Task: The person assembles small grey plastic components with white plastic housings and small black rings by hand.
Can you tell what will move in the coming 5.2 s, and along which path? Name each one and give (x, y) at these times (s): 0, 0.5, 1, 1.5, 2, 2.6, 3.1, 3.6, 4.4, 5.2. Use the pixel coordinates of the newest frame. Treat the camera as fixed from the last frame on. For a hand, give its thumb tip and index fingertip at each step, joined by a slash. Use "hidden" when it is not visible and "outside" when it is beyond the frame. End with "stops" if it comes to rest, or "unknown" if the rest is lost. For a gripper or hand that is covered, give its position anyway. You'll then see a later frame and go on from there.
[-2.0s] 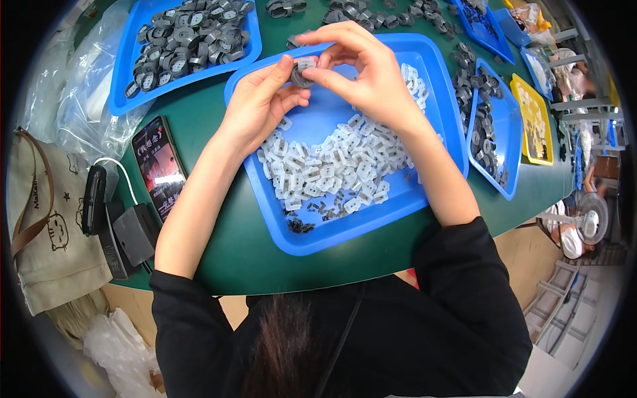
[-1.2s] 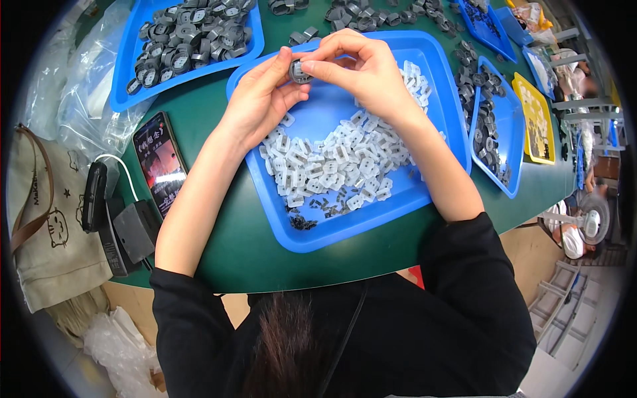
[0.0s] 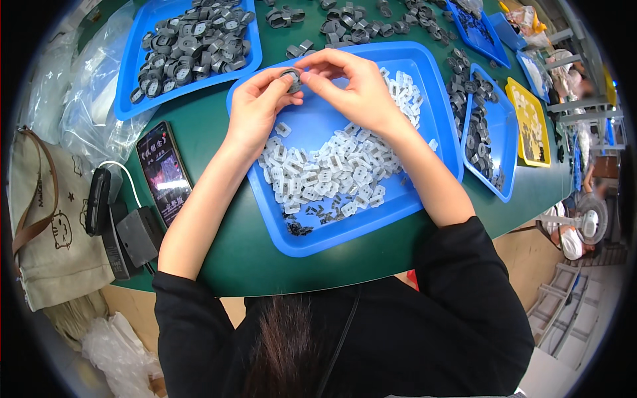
bunch of grey plastic caps: (286, 17) (286, 17) (286, 17) (286, 17) (286, 17) (286, 17) (286, 17) (286, 17) (287, 18) (334, 39)
left hand: (288, 76)/(298, 71) (292, 80)/(300, 74) (290, 79)/(299, 77) (287, 78)/(298, 77) (286, 75)/(301, 76) (294, 79)/(305, 78) (291, 80)/(294, 77) (295, 77)/(300, 74) (250, 55)/(288, 56) (270, 66)/(290, 65)
right hand: (308, 77)/(303, 63) (311, 78)/(300, 68) (310, 81)/(302, 70) (306, 87)/(301, 73) (307, 90)/(301, 74) (309, 80)/(303, 66) (303, 84)/(304, 74) (308, 74)/(301, 69) (295, 27)/(285, 13) (326, 47)/(328, 28)

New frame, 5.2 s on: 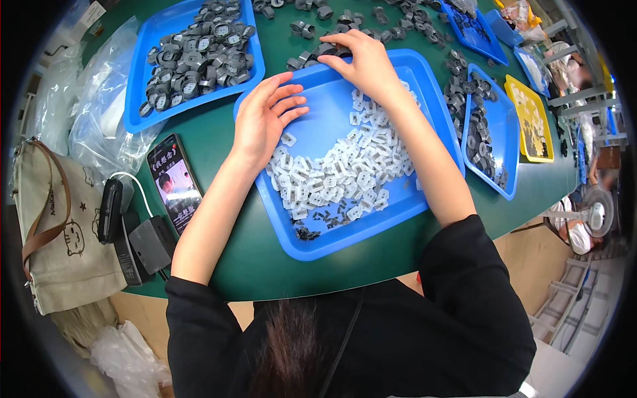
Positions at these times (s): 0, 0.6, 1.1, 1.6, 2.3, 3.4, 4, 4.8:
grey round plastic cap: hidden hidden (280, 79) (287, 84) (287, 84) (296, 96) (292, 93) (294, 86)
white plastic insert: hidden hidden (356, 93) (337, 86) (300, 75) (297, 95) (292, 92) hidden
left hand: (272, 79)/(291, 77) (280, 83)/(287, 70) (287, 89)/(278, 65) (284, 86)/(287, 63) (274, 80)/(292, 67) (273, 76)/(308, 88) (269, 72)/(304, 87) (290, 89)/(302, 81)
right hand: (324, 58)/(326, 39) (296, 90)/(290, 78) (359, 100)/(357, 86) (307, 87)/(300, 78) (311, 76)/(299, 65) (310, 92)/(308, 80) (297, 91)/(295, 83) (300, 90)/(299, 74)

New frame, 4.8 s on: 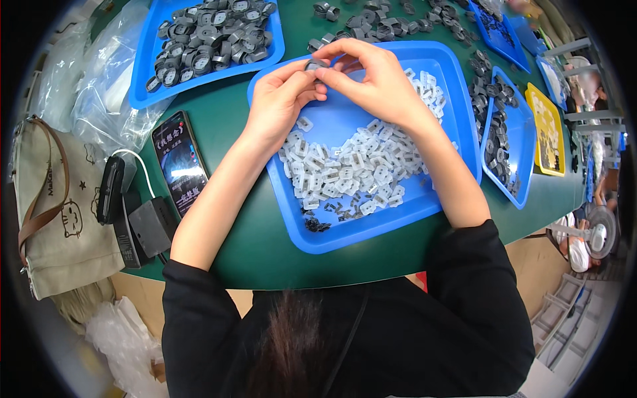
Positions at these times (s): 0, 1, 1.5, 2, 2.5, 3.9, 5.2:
left hand: (311, 71)/(325, 64) (312, 71)/(326, 64) (311, 70)/(315, 54) (312, 68)/(309, 50) (314, 71)/(312, 52) (311, 70)/(314, 61) (302, 69)/(301, 69)
right hand: (323, 73)/(322, 56) (320, 69)/(317, 60) (330, 67)/(320, 51) (330, 59)/(323, 46) (331, 60)/(328, 51) (326, 76)/(315, 63) (305, 81)/(309, 72)

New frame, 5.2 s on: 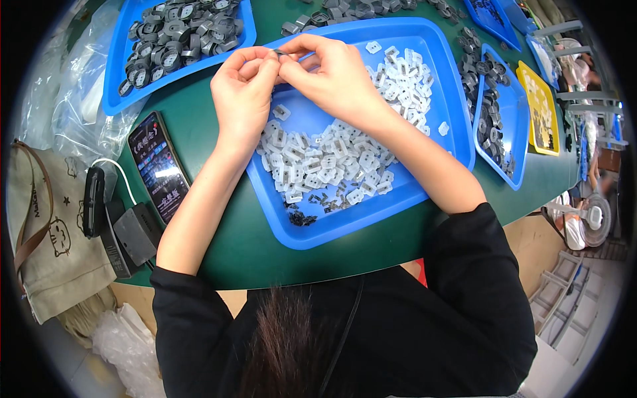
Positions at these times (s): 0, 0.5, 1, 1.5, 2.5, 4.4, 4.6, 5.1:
grey round plastic cap: (278, 54) (287, 50) (295, 56) (293, 54) (290, 63) (296, 47) (289, 56) (285, 61)
left hand: (275, 54)/(274, 54) (278, 52)/(283, 40) (276, 48)/(291, 42) (276, 50)/(288, 42) (304, 71)/(287, 52) (283, 54)/(280, 36) (288, 60)/(284, 43) (288, 62)/(285, 47)
right hand: (279, 66)/(284, 56) (294, 46)/(289, 42) (295, 54)/(290, 53) (294, 57)/(295, 49) (295, 56)/(283, 39) (303, 49)/(290, 23) (299, 67)/(279, 27) (299, 71)/(274, 30)

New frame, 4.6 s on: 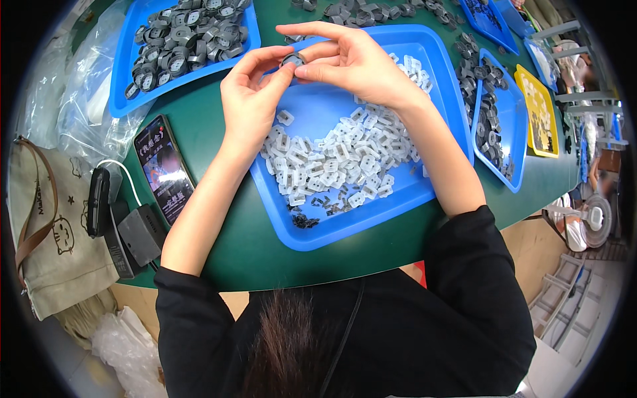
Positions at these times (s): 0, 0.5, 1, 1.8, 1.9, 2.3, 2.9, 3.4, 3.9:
grey round plastic cap: (293, 64) (289, 68) (291, 72) (294, 40) (277, 16) hidden hidden hidden hidden
white plastic insert: hidden hidden hidden (295, 40) (277, 15) hidden hidden hidden hidden
grey round plastic cap: hidden hidden hidden hidden hidden hidden (317, 11) (341, 6) (266, 53)
left hand: (292, 67)/(288, 50) (291, 69)/(288, 54) (297, 72)/(292, 59) (258, 45)/(274, 40) (241, 50)/(261, 47) (252, 48)/(265, 59) (263, 52)/(266, 42) (280, 62)/(265, 42) (280, 62)/(259, 38)
right hand: (302, 74)/(283, 35) (302, 78)/(278, 38) (302, 84)/(277, 44) (299, 47)/(284, 28) (280, 18)/(272, 8) outside (318, 18)/(324, 20) (338, 13)/outside (297, 123)/(303, 103)

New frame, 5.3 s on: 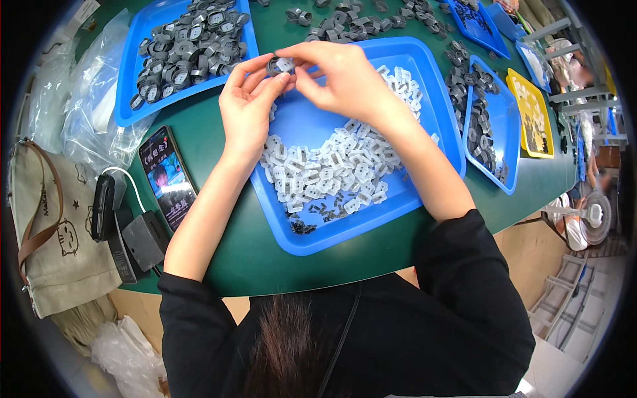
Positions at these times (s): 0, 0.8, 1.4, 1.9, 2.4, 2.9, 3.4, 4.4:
grey round plastic cap: (279, 68) (292, 68) (294, 74) (287, 71) (282, 72) (275, 77) (280, 76) (281, 75)
white plastic insert: (286, 66) (298, 42) (296, 73) (286, 71) (283, 72) (274, 76) (281, 76) (280, 75)
left hand: (284, 78)/(274, 58) (281, 74)/(288, 52) (282, 75)/(295, 54) (272, 73)/(290, 53) (274, 70)/(286, 55) (278, 73)/(282, 62) (276, 71)/(285, 60) (264, 68)/(290, 62)
right hand: (296, 72)/(283, 53) (310, 46)/(307, 37) (303, 66)/(305, 56) (293, 65)/(293, 56) (301, 64)/(291, 50) (295, 75)/(289, 58) (297, 71)/(293, 57) (299, 79)/(282, 62)

